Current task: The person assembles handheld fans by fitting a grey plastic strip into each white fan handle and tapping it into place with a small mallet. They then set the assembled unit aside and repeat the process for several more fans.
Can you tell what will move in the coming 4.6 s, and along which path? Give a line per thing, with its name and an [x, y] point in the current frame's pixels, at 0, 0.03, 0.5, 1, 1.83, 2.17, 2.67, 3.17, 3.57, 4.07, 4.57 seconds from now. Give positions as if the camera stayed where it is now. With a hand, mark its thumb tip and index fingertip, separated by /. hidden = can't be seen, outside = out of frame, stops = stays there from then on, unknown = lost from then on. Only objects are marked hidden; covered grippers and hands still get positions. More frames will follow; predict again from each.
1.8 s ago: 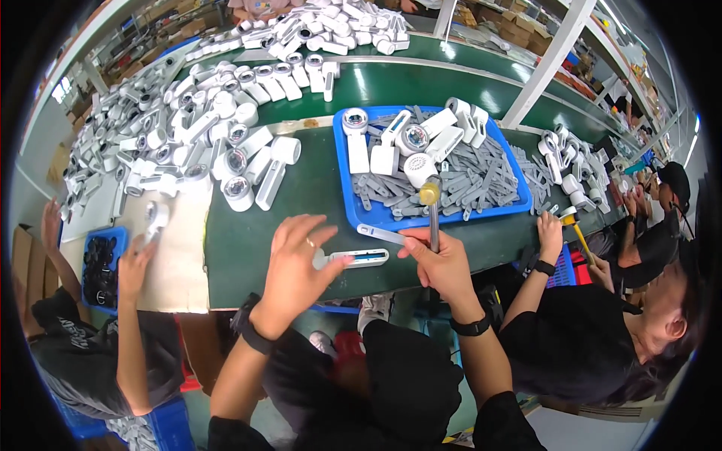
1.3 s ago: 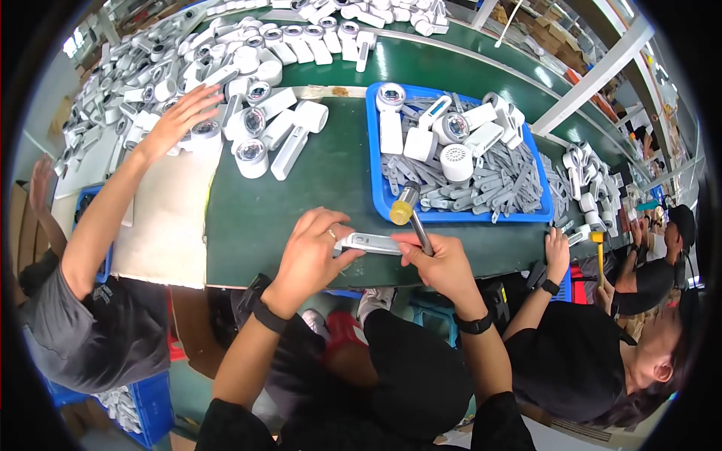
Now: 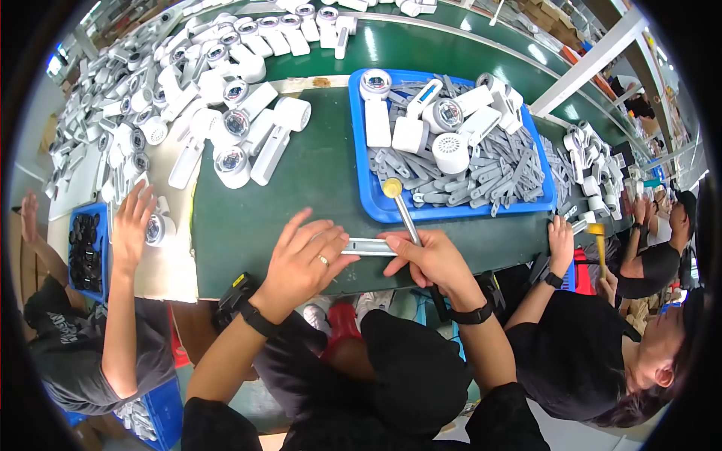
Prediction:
small mallet with yellow and black head: [411, 229] [412, 227] [430, 240] [436, 262] [403, 260] [404, 267] [447, 222] [437, 222] [442, 222] [430, 226] [444, 223]
white handheld fan: [347, 246] [348, 245] [346, 243] [346, 241] [342, 241] [343, 241] [328, 237] [178, 102] [188, 97] hidden hidden
white handheld fan: [377, 108] [377, 108] [377, 108] [377, 108] [377, 108] [377, 108] [377, 108] [377, 108] [377, 108] [366, 112] [332, 132]
grey plastic strip: [370, 247] [370, 246] [375, 249] [378, 246] [364, 246] [366, 247] [354, 236] [185, 89] [195, 88] hidden hidden
left hand: [349, 258]/[344, 237] [347, 257]/[344, 235] [367, 257]/[376, 245] [367, 257]/[377, 245] [345, 256]/[340, 234] [345, 257]/[339, 240] [320, 271]/[320, 235] [186, 115]/[166, 118] [199, 112]/[180, 98] [378, 92]/[358, 61] [302, 126]/[271, 102]
right hand: [392, 238]/[380, 240] [392, 237]/[380, 239] [428, 256]/[419, 239] [443, 282]/[444, 252] [418, 281]/[415, 249] [417, 284]/[409, 255] [437, 234]/[425, 223] [427, 236]/[417, 223] [433, 236]/[422, 229] [421, 242]/[416, 237] [429, 238]/[425, 227]

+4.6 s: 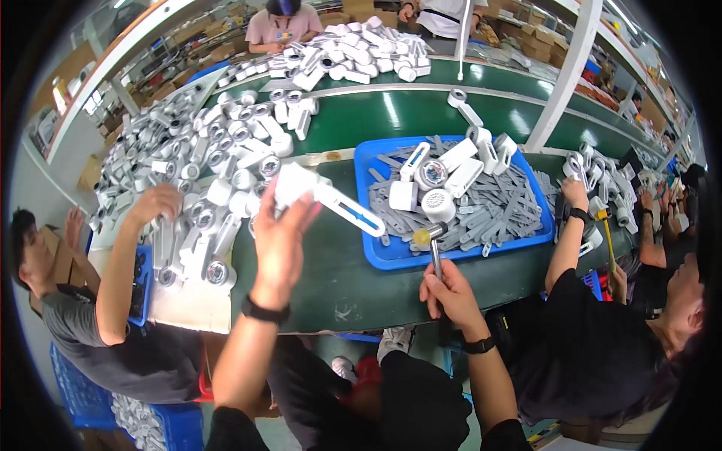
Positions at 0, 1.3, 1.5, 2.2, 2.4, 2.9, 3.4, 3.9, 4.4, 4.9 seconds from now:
small mallet with yellow and black head: [437, 265] [485, 268] [486, 267] [439, 275] [417, 280] [408, 283] [403, 283] [407, 282] [406, 279] [437, 308]
white handheld fan: [327, 197] [341, 288] [341, 288] [351, 288] [348, 288] [347, 286] [355, 288] stops
grey plastic strip: hidden [462, 234] [428, 223] [393, 277] [369, 288] [368, 289] [372, 291] [371, 293] [377, 292] [380, 290]
left hand: [304, 195]/[283, 176] [460, 241]/[452, 233] [430, 230]/[425, 219] [357, 284]/[348, 254] [354, 298]/[344, 269] [357, 297]/[346, 274] [356, 300]/[349, 281] [354, 301]/[346, 281] [362, 301]/[367, 288] [362, 297]/[369, 287]
right hand: [423, 279]/[421, 271] [467, 270]/[458, 267] [465, 271]/[457, 268] [414, 286]/[410, 278] [399, 288]/[394, 281] [396, 291]/[390, 283] [391, 293]/[388, 286] [388, 285]/[386, 292] [388, 286]/[388, 291] [430, 319]/[431, 297]

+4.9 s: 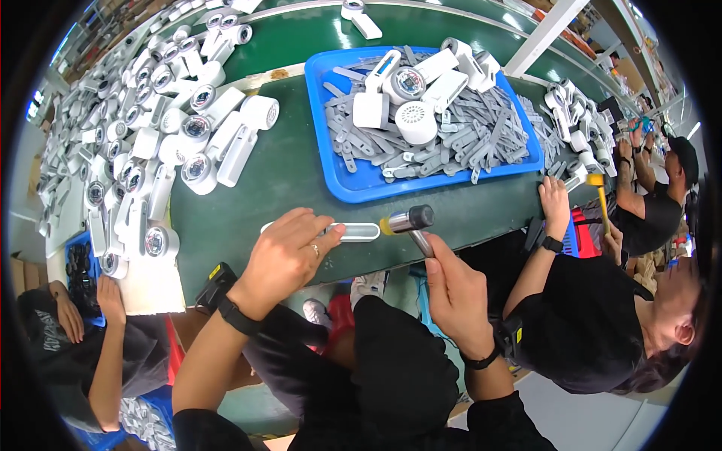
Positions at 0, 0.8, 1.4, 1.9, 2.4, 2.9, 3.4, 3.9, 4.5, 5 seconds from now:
small mallet with yellow and black head: [426, 249] [372, 242] [382, 224] [407, 207] [462, 198] [455, 194] [422, 198] [410, 221] [409, 207] [368, 218]
white handheld fan: [325, 232] [317, 235] [315, 235] [304, 241] [297, 238] [297, 238] [297, 238] [297, 238] [303, 240] [296, 241]
grey plastic strip: [353, 231] [337, 234] [338, 231] hidden hidden hidden hidden hidden hidden hidden
grey plastic strip: hidden hidden hidden hidden hidden [377, 136] [353, 159] [349, 231] [352, 217] [322, 237]
left hand: [332, 241]/[339, 229] [328, 241]/[307, 166] [316, 255]/[299, 181] [280, 235]/[265, 214] [296, 185]/[292, 160] [363, 152]/[368, 141] [350, 219]/[365, 198] [336, 226]/[316, 190] [311, 253]/[291, 214] [309, 250]/[294, 227]
right hand: [419, 263]/[417, 236] [388, 255]/[383, 226] [368, 239]/[375, 213] [391, 209]/[381, 208] [451, 192]/[437, 197] [443, 193]/[430, 199] [396, 213]/[384, 205] [381, 238]/[379, 224] [386, 220]/[380, 210] [355, 235]/[352, 228]

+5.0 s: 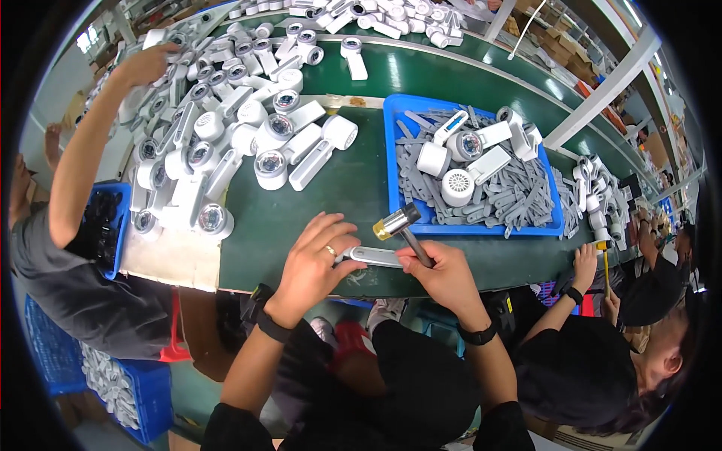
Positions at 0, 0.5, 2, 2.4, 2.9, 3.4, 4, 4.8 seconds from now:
small mallet with yellow and black head: [417, 249] [414, 244] [457, 276] [433, 276] [445, 271] [444, 260] [395, 230] [382, 230]
white handheld fan: [353, 254] [361, 254] [367, 252] [367, 249] [365, 251] [356, 231] [347, 230] [350, 230]
grey plastic strip: [376, 256] [381, 258] [390, 257] [390, 255] [389, 256] [345, 249] [336, 244] [337, 245]
left hand: [360, 264]/[356, 240] [359, 265]/[358, 247] [373, 265]/[380, 254] [372, 267]/[382, 253] [368, 265]/[386, 249] [329, 262]/[337, 248] [327, 270]/[329, 250] [326, 270]/[330, 250]
right hand: [404, 261]/[402, 255] [403, 259]/[401, 248] [454, 287]/[457, 264] [439, 289]/[437, 263] [444, 283]/[444, 257] [446, 273]/[441, 249] [401, 248]/[393, 222] [403, 247]/[389, 221]

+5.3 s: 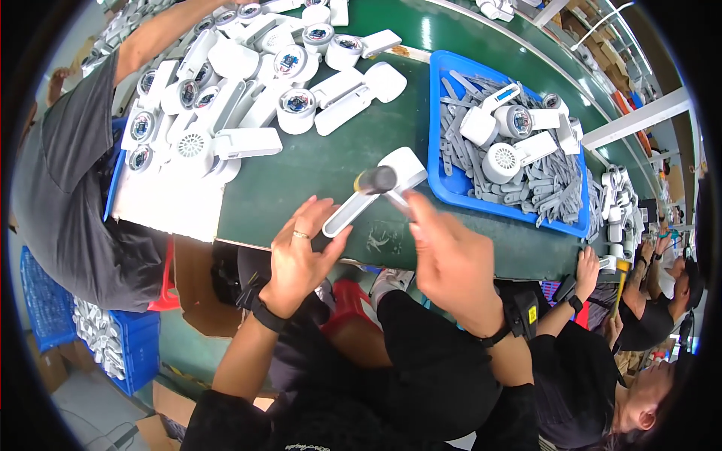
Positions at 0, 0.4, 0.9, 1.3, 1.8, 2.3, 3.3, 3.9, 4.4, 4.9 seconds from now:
small mallet with yellow and black head: [404, 206] [388, 216] [382, 220] [485, 225] [474, 227] [473, 230] [500, 236] [453, 227] [492, 236] [497, 231]
white handheld fan: [373, 189] [372, 191] [372, 188] [372, 186] [315, 7] [255, 32] hidden hidden hidden hidden
white handheld fan: [489, 110] [489, 110] [489, 110] [489, 110] [489, 110] [489, 110] [439, 198] [410, 212] stops
grey plastic strip: [349, 212] [344, 216] [346, 211] [350, 202] [299, 11] hidden hidden hidden hidden hidden
left hand: [342, 227]/[328, 195] [345, 230]/[318, 185] [345, 229]/[316, 185] [341, 224]/[334, 201] [300, 18]/[278, 11] [266, 43]/[249, 25] [368, 215]/[416, 207] [370, 225]/[386, 177] [447, 117]/[432, 107] [451, 186]/[462, 166]
right hand: [415, 231]/[407, 193] [407, 232]/[396, 202] [403, 235]/[391, 206] [473, 226]/[466, 229] [459, 234]/[454, 235] [460, 234]/[456, 237] [477, 234]/[477, 214] [432, 235]/[433, 222] [470, 230]/[466, 213] [481, 224]/[470, 210]

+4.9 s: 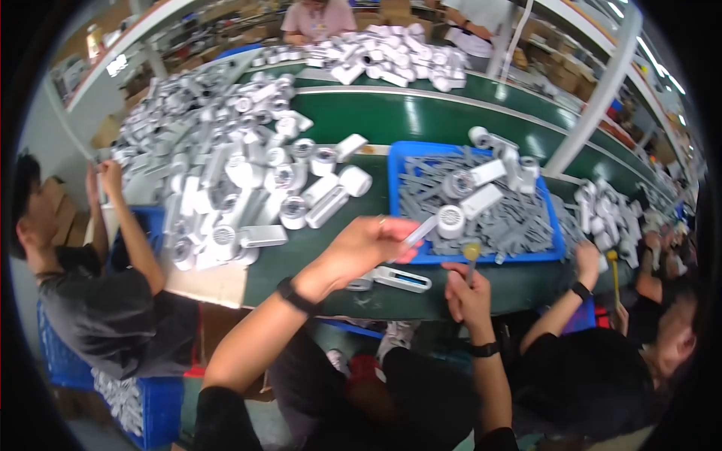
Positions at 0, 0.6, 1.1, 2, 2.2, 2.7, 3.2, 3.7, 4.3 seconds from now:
small mallet with yellow and black head: [469, 277] [467, 279] [446, 278] [443, 277] [442, 280] [441, 286] [436, 287] [435, 284] [468, 286]
grey plastic strip: [419, 232] [421, 272] [402, 278] [405, 282] [406, 282] [403, 291] [399, 287] [404, 286] [409, 284]
left hand: [408, 247]/[418, 231] [393, 254]/[399, 246] [387, 285]/[385, 260] [388, 288]/[388, 270] [388, 288]/[388, 271] [383, 299]/[385, 282] [379, 296]/[382, 276] [394, 294]/[407, 276] [391, 293]/[404, 286]
right hand: [452, 274]/[443, 266] [444, 281]/[444, 285] [426, 279]/[422, 276] [425, 285]/[420, 282] [424, 284]/[418, 281] [425, 286]/[412, 292] [419, 284]/[409, 289] [419, 281]/[410, 287] [463, 292]/[453, 283]

